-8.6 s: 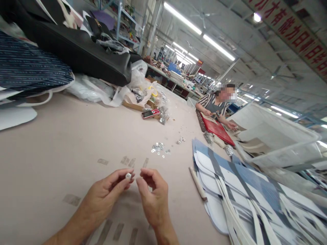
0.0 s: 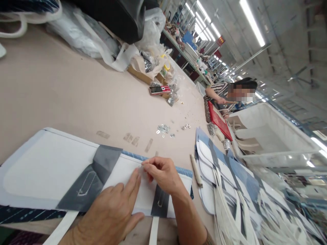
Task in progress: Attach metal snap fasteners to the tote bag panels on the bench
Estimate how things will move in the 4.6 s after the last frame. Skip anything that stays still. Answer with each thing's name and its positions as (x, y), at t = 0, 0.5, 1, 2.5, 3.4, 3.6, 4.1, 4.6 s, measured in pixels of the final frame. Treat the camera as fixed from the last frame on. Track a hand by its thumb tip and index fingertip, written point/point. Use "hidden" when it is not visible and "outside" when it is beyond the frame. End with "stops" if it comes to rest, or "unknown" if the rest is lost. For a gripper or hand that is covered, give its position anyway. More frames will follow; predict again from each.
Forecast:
white and navy tote bag panel: (97, 178) (98, 179) (98, 180) (106, 177) (101, 173) (102, 172) (103, 172) (101, 171)
white-handled metal tool: (196, 170) (196, 170) (196, 170) (200, 165) (157, 166) stops
left hand: (133, 203)/(139, 177) (133, 208)/(142, 177) (130, 205)/(140, 176) (101, 189)/(131, 182) (127, 173)/(140, 170) stops
right hand: (145, 164)/(141, 167) (143, 165)/(140, 168) (139, 164)/(147, 164) (199, 166)/(198, 162) (180, 150)/(175, 155) stops

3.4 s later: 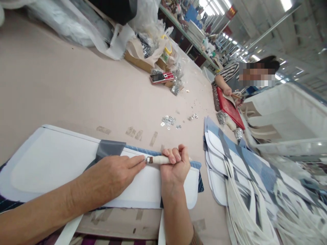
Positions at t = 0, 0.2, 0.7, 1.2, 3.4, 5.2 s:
white and navy tote bag panel: (105, 170) (105, 169) (106, 169) (104, 167) (105, 172) (278, 152)
white-handled metal tool: (163, 160) (163, 160) (164, 160) (163, 159) (146, 142) hidden
left hand: (132, 168)/(146, 165) (132, 169)/(145, 164) (133, 168)/(144, 165) (131, 168)/(145, 164) (129, 171)/(134, 174) unknown
right hand: (187, 143)/(181, 148) (187, 144)/(181, 148) (187, 141)/(182, 146) (186, 142)/(182, 147) (129, 132)/(129, 143) (278, 177)/(275, 178)

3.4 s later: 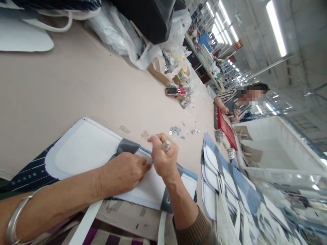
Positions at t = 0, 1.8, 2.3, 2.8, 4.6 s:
white and navy tote bag panel: (120, 167) (266, 177) (232, 170) (241, 180) (241, 180)
white-handled metal tool: (165, 147) hidden hidden (148, 162) (188, 156)
right hand: (155, 136)/(151, 145) (263, 200)/(260, 200) (247, 206)/(247, 205) (208, 172)/(205, 165) (163, 171)/(158, 167)

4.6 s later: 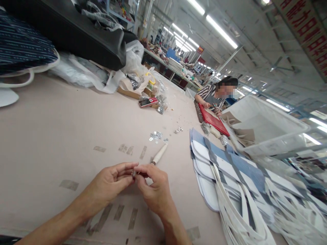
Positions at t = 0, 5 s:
white and navy tote bag panel: (25, 46) outside
metal snap fastener: (134, 174) (124, 211)
left hand: (140, 175)/(140, 165) (99, 185)/(97, 180)
right hand: (138, 175)/(131, 173) (125, 213)/(121, 212)

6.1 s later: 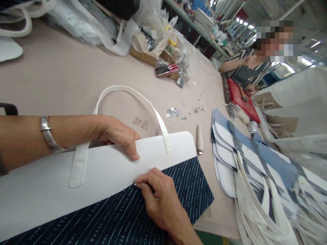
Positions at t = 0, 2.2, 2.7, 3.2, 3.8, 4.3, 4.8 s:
flat metal washer: hidden hidden (178, 114) (153, 147) (147, 142) (147, 143) (151, 136)
right hand: (140, 182)/(133, 188) (175, 120)/(173, 120) (179, 118)/(174, 117) (157, 147)/(152, 147) (150, 142)/(145, 144) (151, 143)/(147, 146) (148, 136)/(154, 138)

